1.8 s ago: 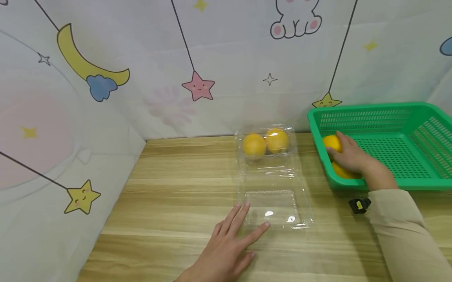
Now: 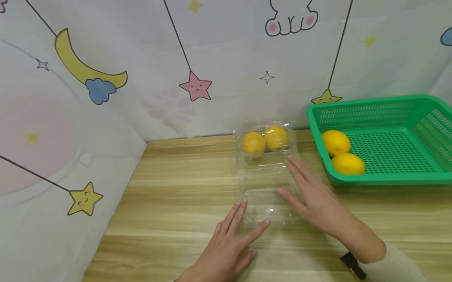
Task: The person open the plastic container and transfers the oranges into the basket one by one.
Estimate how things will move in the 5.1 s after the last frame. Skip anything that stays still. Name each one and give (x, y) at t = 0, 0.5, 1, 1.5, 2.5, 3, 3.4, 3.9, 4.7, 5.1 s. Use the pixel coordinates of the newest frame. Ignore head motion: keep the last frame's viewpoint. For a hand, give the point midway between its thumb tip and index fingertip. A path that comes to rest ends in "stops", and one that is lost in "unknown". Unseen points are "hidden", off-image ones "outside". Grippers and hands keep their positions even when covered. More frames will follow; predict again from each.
empty clear plastic clamshell container: (272, 186) (270, 185) (261, 180) (250, 178) (227, 176) (220, 174) (217, 172) (214, 168) (209, 159) (206, 157)
left hand: (258, 235) (258, 234) (250, 228) (240, 224) (215, 218) (209, 215) (206, 212) (200, 206) (193, 193) (190, 192)
right hand: (278, 172) (274, 181) (265, 177) (257, 176) (232, 174) (226, 172) (222, 171) (217, 167) (211, 158) (208, 157)

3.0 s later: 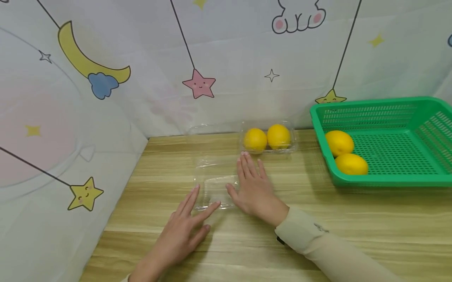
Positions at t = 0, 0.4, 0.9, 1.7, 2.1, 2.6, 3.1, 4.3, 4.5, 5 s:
empty clear plastic clamshell container: (223, 172) (220, 170) (216, 166) (212, 157) (209, 155) stops
left hand: (211, 213) (208, 210) (202, 204) (195, 190) (192, 189) (190, 187) (191, 185) (262, 165) (264, 161) (262, 160)
right hand: (228, 171) (225, 169) (220, 165) (214, 156) (210, 155) (215, 146) (237, 144) (262, 144) (263, 146) (263, 153)

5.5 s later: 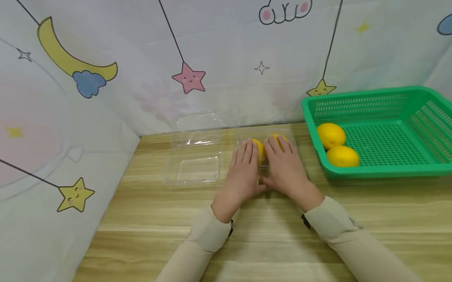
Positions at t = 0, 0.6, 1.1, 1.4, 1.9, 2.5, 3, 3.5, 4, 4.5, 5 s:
left hand: (258, 164) (259, 166) (256, 168) (256, 167) (242, 159) (235, 162) (235, 165) (238, 171) stops

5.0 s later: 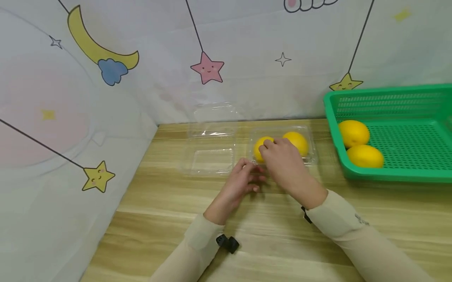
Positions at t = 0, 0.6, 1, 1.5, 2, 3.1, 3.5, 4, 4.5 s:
left hand: (251, 166) (249, 166) (250, 166) (252, 166) (253, 166) (261, 155) (261, 157) (269, 155) (291, 150)
right hand: (263, 156) (262, 155) (261, 156) (260, 155) (261, 157) (260, 157) (270, 156) (283, 152) (287, 154)

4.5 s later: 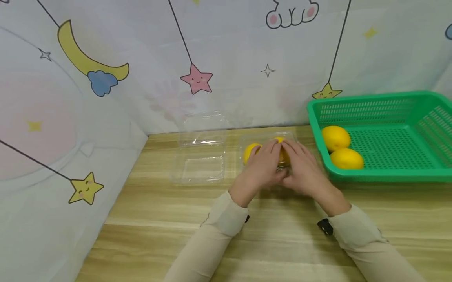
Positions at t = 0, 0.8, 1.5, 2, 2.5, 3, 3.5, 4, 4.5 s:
left hand: (279, 155) (286, 155) (288, 158) (286, 158) (290, 159) (291, 166) (288, 168) (284, 169) (284, 167)
right hand: (275, 160) (292, 157) (291, 169) stops

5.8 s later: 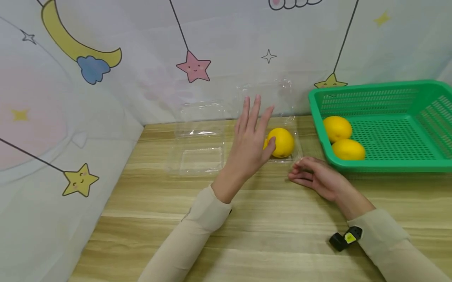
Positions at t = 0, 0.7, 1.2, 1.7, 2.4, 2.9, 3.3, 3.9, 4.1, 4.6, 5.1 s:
left hand: (268, 124) (258, 154) (256, 170) (250, 174) (247, 171) (247, 169) (247, 171) stops
right hand: (292, 164) (293, 162) (293, 161) (292, 161) (291, 162) (291, 162) (283, 172) (270, 168) (260, 156) (244, 146) (244, 146)

